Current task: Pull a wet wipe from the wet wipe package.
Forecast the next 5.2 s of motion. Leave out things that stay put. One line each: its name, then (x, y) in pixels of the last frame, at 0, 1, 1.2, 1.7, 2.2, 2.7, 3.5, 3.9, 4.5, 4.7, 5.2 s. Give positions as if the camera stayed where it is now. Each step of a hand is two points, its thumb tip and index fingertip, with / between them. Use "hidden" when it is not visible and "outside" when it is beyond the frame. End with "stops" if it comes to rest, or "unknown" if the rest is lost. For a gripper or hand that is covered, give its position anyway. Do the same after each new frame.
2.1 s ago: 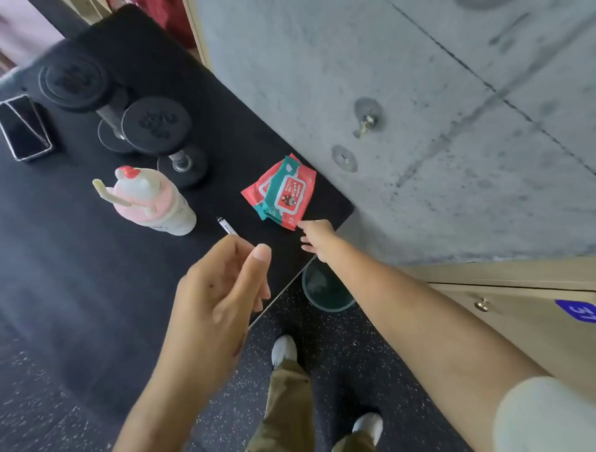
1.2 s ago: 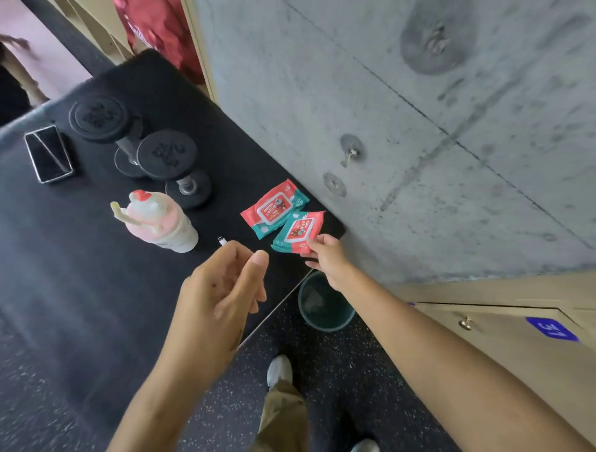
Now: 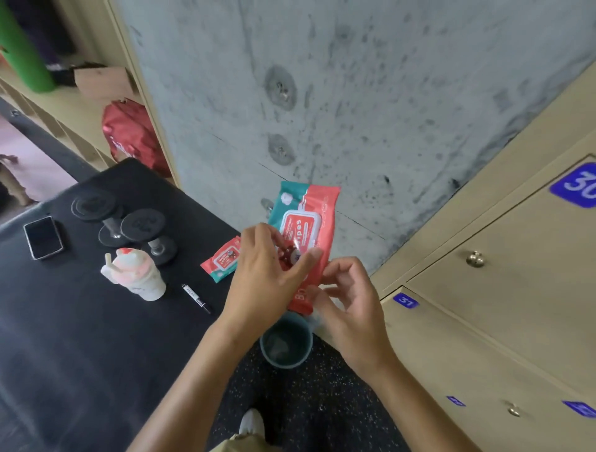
red and teal wet wipe package: (302, 240) (310, 293) (352, 293) (443, 270) (485, 265) (522, 267) (540, 244) (556, 247) outside outside outside
left hand: (318, 246)/(285, 244) (316, 254)/(293, 268) (307, 242)/(299, 268) (314, 217)/(334, 225) (346, 221)/(372, 230) (370, 221)/(395, 225) (380, 209)/(405, 212) (405, 224)/(397, 210) (450, 223)/(437, 200) (470, 246)/(425, 205) (501, 265)/(494, 224)
right hand: (306, 289)/(320, 277) (330, 266)/(317, 268) (343, 261)/(332, 272) (403, 251)/(390, 249) (447, 231)/(457, 213) (422, 230)/(424, 224) (429, 215)/(436, 219) (434, 221)/(438, 227) (455, 260)/(448, 261) (463, 271)/(457, 271) (499, 250)/(506, 247)

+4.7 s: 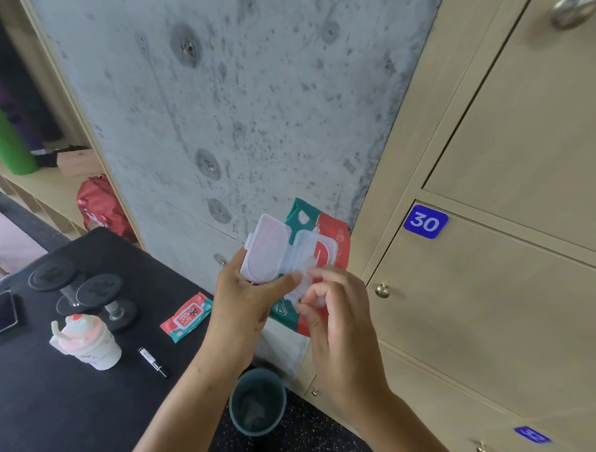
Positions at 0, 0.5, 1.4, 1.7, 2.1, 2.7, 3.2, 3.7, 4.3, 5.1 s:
red and teal wet wipe package: (311, 263) (339, 277) (365, 287) (361, 283) (361, 281) (357, 277) (358, 280) (368, 285) (368, 293) (344, 278)
white wet wipe: hidden hidden hidden hidden hidden (357, 280) (373, 273) (405, 268) (433, 270) (446, 299)
left hand: (311, 277)/(286, 248) (334, 289)/(319, 258) (358, 298)/(347, 267) (358, 294)/(346, 259) (361, 291)/(345, 254) (350, 280)/(339, 255) (353, 283)/(342, 247) (359, 285)/(345, 248) (357, 296)/(349, 264) (334, 276)/(326, 253)
right hand: (303, 297)/(307, 298) (339, 278)/(346, 275) (362, 287)/(370, 292) (363, 281)/(371, 281) (375, 283)/(376, 280) (369, 268)/(373, 267) (401, 255)/(396, 265) (465, 246)/(453, 249) (526, 243)/(508, 241) (496, 247)/(494, 244)

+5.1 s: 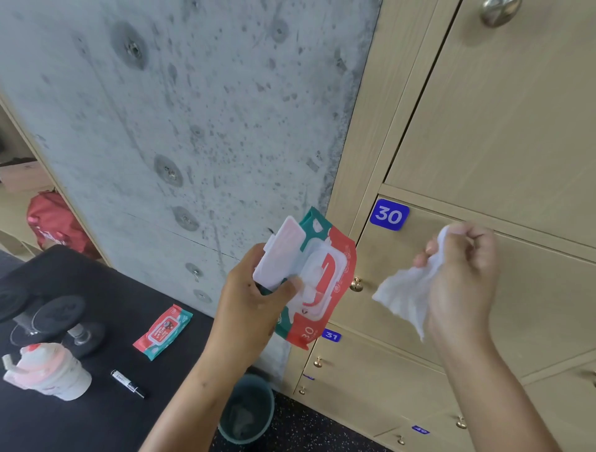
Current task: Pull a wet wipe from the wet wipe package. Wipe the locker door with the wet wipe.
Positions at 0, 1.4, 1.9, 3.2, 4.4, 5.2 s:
red and teal wet wipe package: (314, 279) (338, 277) (379, 287) (233, 317) (160, 327) (165, 329)
white wet wipe: (412, 289) (373, 331) (415, 354) (247, 357) (162, 350) (165, 312)
left hand: (304, 277)/(294, 255) (326, 270)/(318, 239) (417, 304)/(387, 280) (180, 282)/(180, 283) (95, 285)/(97, 290) (106, 264)/(109, 267)
right hand: (453, 235)/(450, 232) (362, 263)/(392, 246) (414, 266)/(386, 277) (238, 306)/(235, 310) (154, 325)/(158, 333) (167, 286)/(167, 293)

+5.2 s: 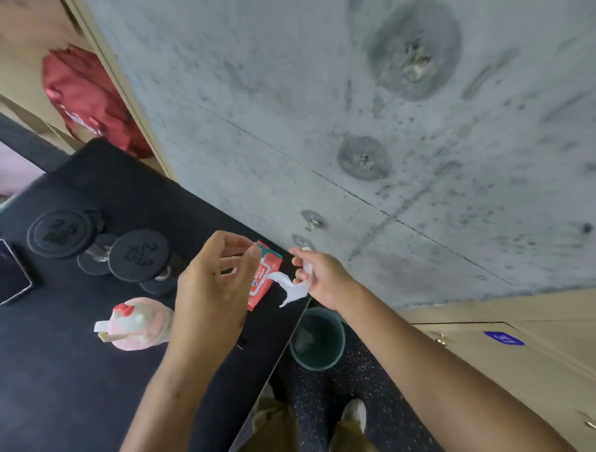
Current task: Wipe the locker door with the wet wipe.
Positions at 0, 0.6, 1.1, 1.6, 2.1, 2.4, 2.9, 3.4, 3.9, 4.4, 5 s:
white wet wipe: (293, 286) (459, 303) outside hidden hidden hidden hidden hidden hidden hidden hidden
left hand: (254, 247)/(257, 250) (453, 306)/(460, 267) outside unknown
right hand: (293, 251)/(290, 256) (516, 229)/(463, 211) outside unknown

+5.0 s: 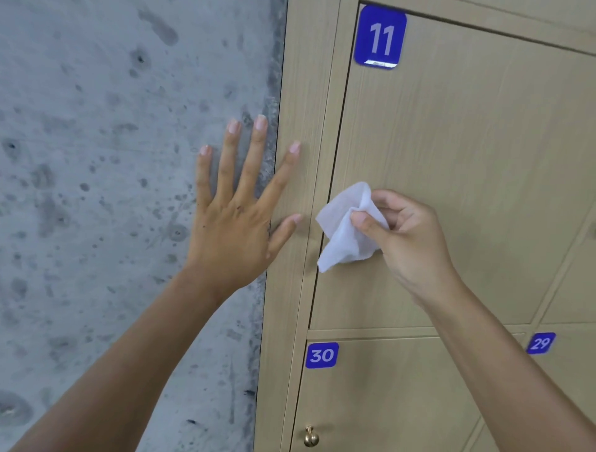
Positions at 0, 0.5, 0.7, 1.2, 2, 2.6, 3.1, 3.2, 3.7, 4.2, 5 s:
white wet wipe: (348, 226) (353, 221) (343, 223) (351, 209) (328, 197) (326, 205) (372, 208) (364, 221) (344, 222) (388, 135) outside
left hand: (301, 209)/(288, 144) (300, 209)/(288, 144) (300, 209)/(287, 143) (299, 208)/(288, 144) (300, 213)/(289, 148) (299, 213)/(288, 148) (299, 212)/(288, 147) (299, 212)/(287, 148) (301, 207)/(286, 141) (320, 93)/outside outside
right hand: (354, 213)/(352, 201) (363, 207)/(354, 212) (354, 209)/(353, 198) (371, 194)/(368, 205) (361, 188)/(361, 188) (356, 187)/(354, 185) (380, 219)/(382, 206) (370, 239)/(376, 211) (356, 206)/(374, 207) (407, 110)/(420, 112) outside

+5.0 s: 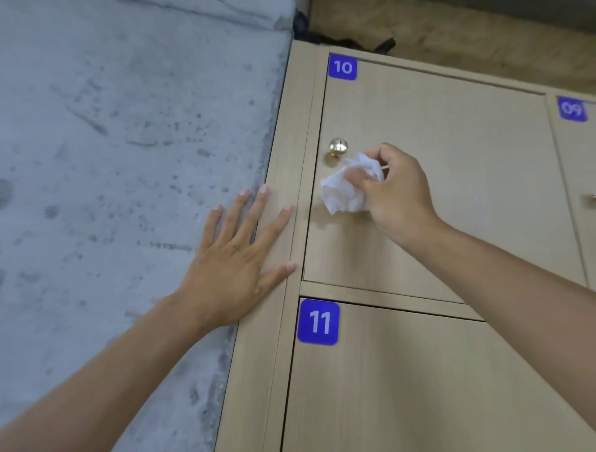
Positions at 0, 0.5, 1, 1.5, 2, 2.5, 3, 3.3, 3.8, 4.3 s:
white wet wipe: (346, 185) (336, 162) (342, 153) (337, 146) (335, 152) (330, 142) (333, 127) (327, 136) (344, 122) (365, 144)
right hand: (350, 167)/(360, 174) (330, 144)/(338, 140) (336, 140)/(338, 144) (332, 134)/(338, 134) (324, 140)/(332, 139) (340, 135)/(343, 143) (343, 131)/(345, 152) (323, 136)/(342, 146) (339, 126)/(354, 149) (366, 143)/(376, 165)

